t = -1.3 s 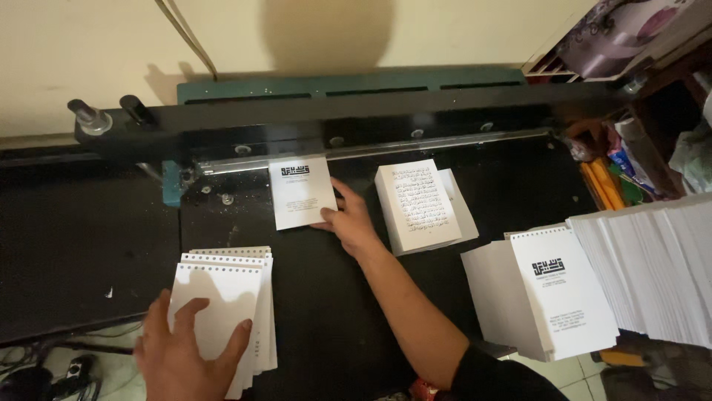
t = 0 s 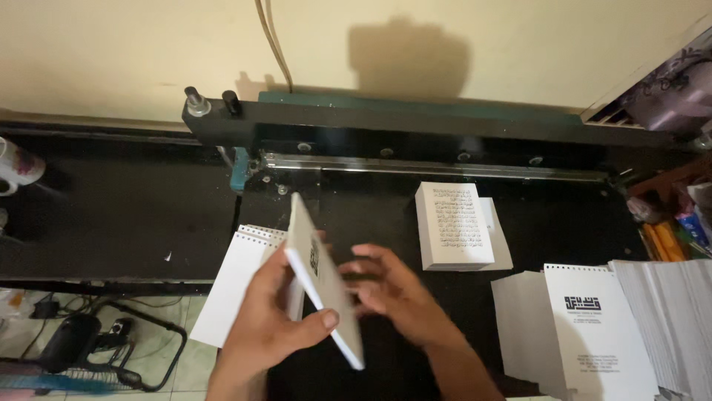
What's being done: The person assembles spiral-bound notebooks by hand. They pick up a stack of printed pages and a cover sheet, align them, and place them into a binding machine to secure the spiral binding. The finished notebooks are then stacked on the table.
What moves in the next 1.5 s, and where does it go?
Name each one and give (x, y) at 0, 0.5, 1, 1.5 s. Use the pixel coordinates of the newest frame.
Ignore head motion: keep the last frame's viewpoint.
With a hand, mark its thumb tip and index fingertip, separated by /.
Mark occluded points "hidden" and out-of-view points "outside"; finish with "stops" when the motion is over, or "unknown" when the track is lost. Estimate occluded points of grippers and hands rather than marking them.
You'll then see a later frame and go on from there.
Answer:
punched page bundle with black logo cover: (323, 278) (251, 281) (251, 288) (251, 288)
left hand: (332, 322)/(323, 253) (294, 291)/(231, 271) (428, 253)/(402, 229) (427, 230)/(415, 214)
right hand: (367, 295)/(361, 258) (471, 246)/(492, 227) (474, 243)/(491, 231) (477, 242)/(483, 231)

